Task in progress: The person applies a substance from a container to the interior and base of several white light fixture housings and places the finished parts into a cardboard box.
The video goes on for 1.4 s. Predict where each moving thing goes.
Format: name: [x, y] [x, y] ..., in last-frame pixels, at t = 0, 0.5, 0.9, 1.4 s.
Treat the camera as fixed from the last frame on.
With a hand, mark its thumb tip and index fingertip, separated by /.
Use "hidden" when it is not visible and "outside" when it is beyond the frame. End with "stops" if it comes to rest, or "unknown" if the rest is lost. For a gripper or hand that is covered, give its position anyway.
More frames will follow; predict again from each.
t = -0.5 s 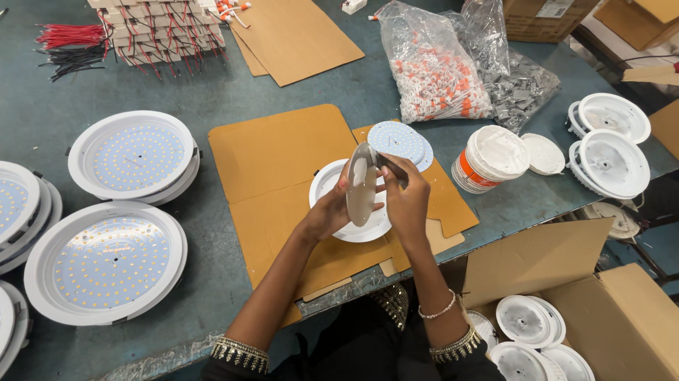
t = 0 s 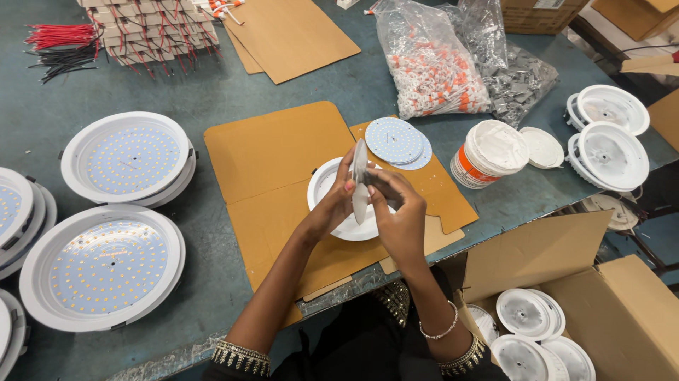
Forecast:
round metal LED plate: [360, 183] [353, 186] [345, 178] [350, 181]
dark flat paste spreader: [380, 185] [370, 176] [365, 215] [383, 167]
left hand: [347, 181]/[354, 148] [327, 167]/[366, 174] [313, 166]/[358, 160] [311, 164]/[362, 157]
right hand: [369, 188]/[368, 171] [368, 179]/[358, 163] [368, 214]/[351, 197] [386, 173]/[373, 156]

